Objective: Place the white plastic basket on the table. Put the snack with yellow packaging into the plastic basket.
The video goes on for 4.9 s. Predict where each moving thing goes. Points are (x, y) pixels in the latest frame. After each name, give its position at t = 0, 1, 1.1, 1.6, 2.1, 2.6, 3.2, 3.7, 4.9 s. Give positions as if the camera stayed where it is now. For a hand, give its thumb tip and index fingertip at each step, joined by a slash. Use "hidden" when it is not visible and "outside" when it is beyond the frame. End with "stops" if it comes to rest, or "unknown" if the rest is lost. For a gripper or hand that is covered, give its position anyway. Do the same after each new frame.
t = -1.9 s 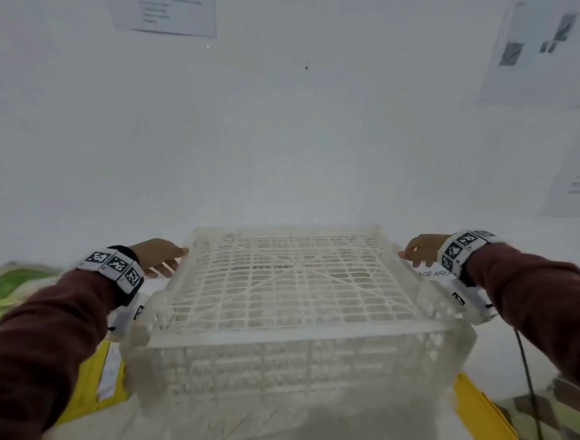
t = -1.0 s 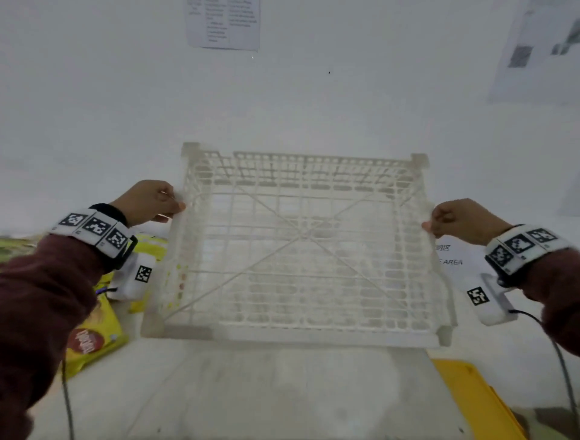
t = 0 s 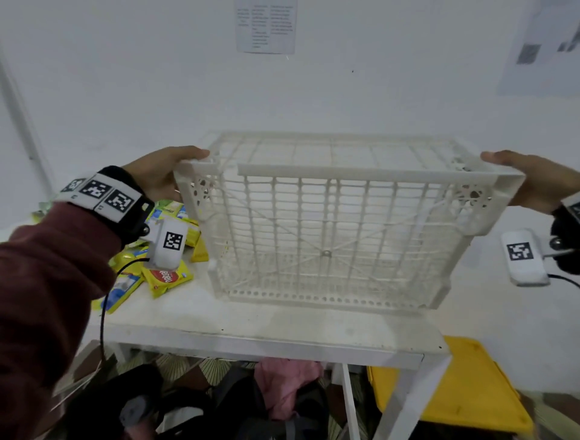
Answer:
white plastic basket: (333, 222) (316, 256) (315, 259) (311, 266) stops
yellow Nabati wafer pack: (120, 289) (120, 289) (120, 289) (120, 289) (120, 289) (120, 289) (100, 291) (72, 233) (60, 225)
yellow Nabati wafer pack: hidden (62, 240) (62, 240) (62, 240) (62, 240) (62, 240) (62, 240) (62, 240) (80, 248)
yellow Nabati wafer pack: (167, 277) (167, 277) (167, 277) (167, 277) (167, 277) (167, 277) (161, 266) (159, 225) (150, 219)
yellow Nabati wafer pack: hidden (173, 227) (173, 227) (173, 227) (173, 227) (173, 227) (173, 227) hidden (146, 234)
left hand: (209, 156)/(214, 168) (216, 286)/(209, 245) (216, 293)/(208, 249) (213, 308)/(201, 265) (152, 321)/(152, 304) (78, 292)/(82, 277) (74, 303)/(105, 276) (64, 223)/(66, 231) (56, 218)/(47, 229)
right hand: (497, 157)/(456, 168) (407, 295)/(422, 247) (408, 304)/(419, 249) (409, 320)/(412, 267) (367, 370)/(390, 361) (120, 291)/(124, 274) (150, 269)/(181, 248) (163, 226)/(171, 211) (155, 222)/(155, 217)

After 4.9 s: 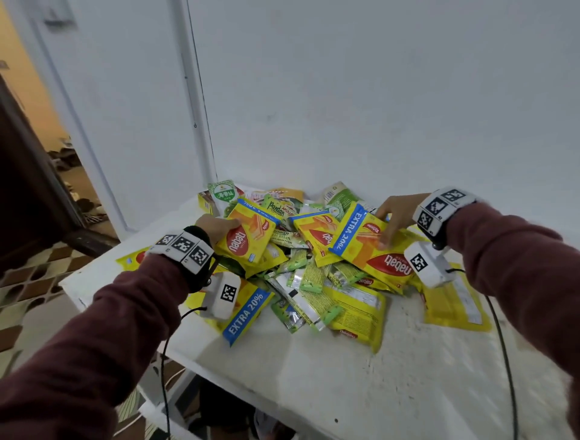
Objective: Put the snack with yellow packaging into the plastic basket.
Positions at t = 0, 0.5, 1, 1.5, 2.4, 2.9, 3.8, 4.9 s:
yellow Nabati wafer pack: (248, 231) (229, 166) outside outside outside outside outside outside
yellow Nabati wafer pack: (261, 259) (227, 221) (556, 265) outside outside outside stops
yellow Nabati wafer pack: (376, 247) (376, 208) outside outside outside outside stops
yellow Nabati wafer pack: (385, 279) (403, 153) outside outside outside outside stops
left hand: (242, 219)/(228, 229) (219, 147)/(213, 171) (520, 92)/(516, 127) outside outside outside (534, 236)/(503, 220) (520, 236)/(497, 219)
right hand: (378, 251)/(377, 241) (376, 202)/(389, 188) outside outside outside outside outside outside/(554, 309)

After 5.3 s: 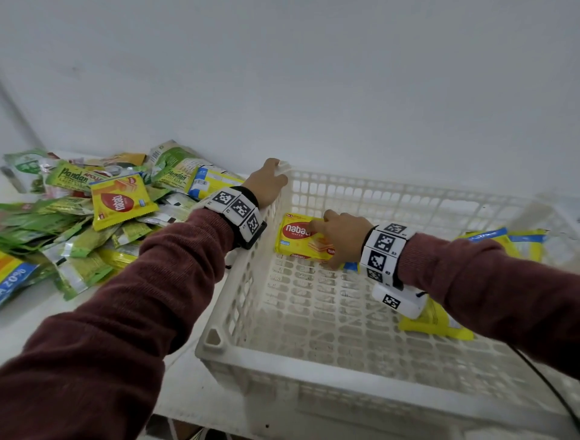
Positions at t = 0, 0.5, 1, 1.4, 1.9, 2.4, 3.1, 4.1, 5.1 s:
yellow Nabati wafer pack: (313, 239) (325, 242) stops
yellow Nabati wafer pack: (437, 321) (437, 321) (433, 306) (437, 293) (412, 260) (408, 277) (337, 285) (315, 281) (315, 281)
yellow Nabati wafer pack: (488, 239) (488, 239) (488, 239) (488, 239) (488, 239) (488, 239) (488, 239) (488, 239) (412, 240)
right hand: (324, 266)/(307, 226) (397, 258)/(386, 231) (387, 278)/(396, 245) (412, 282)/(383, 246) (419, 262)/(424, 234) (441, 289)/(383, 240) (336, 311)/(319, 250) (357, 259)/(346, 226) (408, 222)/(385, 190)

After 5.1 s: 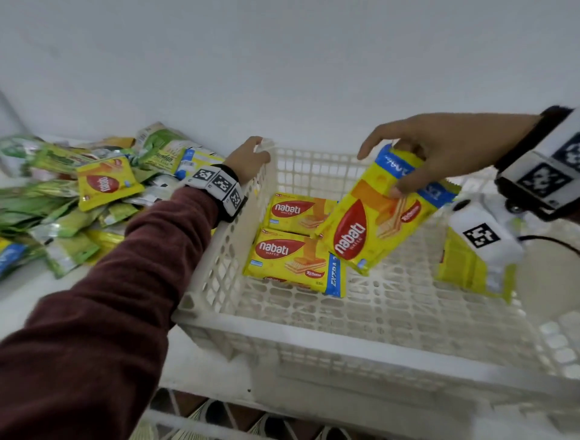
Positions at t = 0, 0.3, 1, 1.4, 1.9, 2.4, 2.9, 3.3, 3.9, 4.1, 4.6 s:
yellow Nabati wafer pack: (385, 210) (304, 260) (289, 298) (286, 305) stops
yellow Nabati wafer pack: (476, 268) (476, 268) (476, 268) (476, 268) (476, 268) (441, 248) (404, 258) (402, 265) (354, 218) (312, 210) (297, 209)
right hand: (381, 194)/(359, 162) (324, 248)/(317, 223) (317, 298)/(305, 272) (312, 310)/(280, 278) (415, 236)/(374, 216) (452, 219)/(434, 226) (435, 236)/(402, 241) (413, 240)/(359, 228) (371, 242)/(348, 190) (313, 235)/(318, 188) (297, 229)/(306, 193)

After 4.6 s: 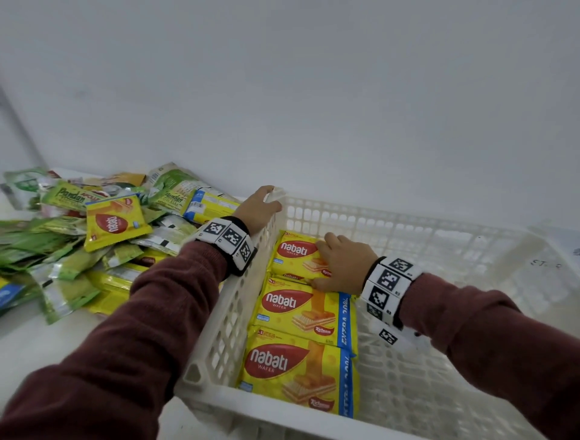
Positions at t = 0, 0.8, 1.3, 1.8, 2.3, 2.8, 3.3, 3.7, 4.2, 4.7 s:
yellow Nabati wafer pack: outside outside outside outside outside (68, 221) (81, 242) (89, 253) (82, 264) (70, 265)
yellow Nabati wafer pack: (115, 220) (99, 222) (89, 222) (108, 211) (114, 195) (182, 186) (173, 231) (171, 243) (164, 254) (151, 251)
left hand: (281, 202)/(274, 188) (168, 173)/(173, 176) outside/(15, 259) outside/(28, 277) outside/(8, 228) (85, 191)/(96, 197) (102, 228)/(133, 228) (118, 239)/(129, 235) (109, 253)/(123, 249) (112, 250)/(89, 238)
right hand: (306, 280)/(315, 241) (246, 214)/(247, 188) (82, 214)/(117, 195) (95, 233)/(150, 200) (109, 199)/(147, 182) (182, 181)/(203, 189) (163, 244)/(174, 225) (159, 251)/(174, 204) (153, 253)/(173, 218) (142, 250)/(171, 211)

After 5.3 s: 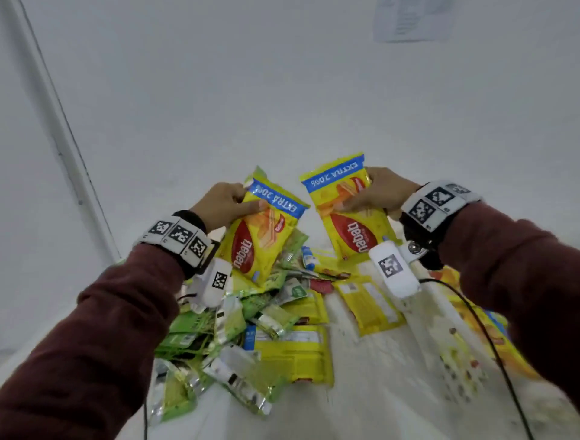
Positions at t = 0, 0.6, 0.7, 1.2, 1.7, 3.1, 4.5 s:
yellow Nabati wafer pack: (261, 229) (496, 192) (518, 206) (579, 293) outside (457, 315) (447, 326)
yellow Nabati wafer pack: (349, 209) outside outside outside outside outside outside
green Pandan sachet: (258, 177) (474, 148) (500, 158) (542, 247) (538, 303) (528, 322) (528, 322)
green snack sachet: hidden (541, 206) (559, 219) hidden hidden (531, 260) (531, 260)
left hand: (271, 204)/(256, 209) (503, 151)/(473, 171) (527, 166)/(496, 183) (579, 260)/(564, 274) outside/(553, 281) (414, 256)/(393, 233) (407, 256)/(392, 233)
right hand: (334, 209)/(335, 190) (579, 227)/(527, 212) outside/(544, 230) outside outside (508, 321)/(485, 283) outside/(541, 296)

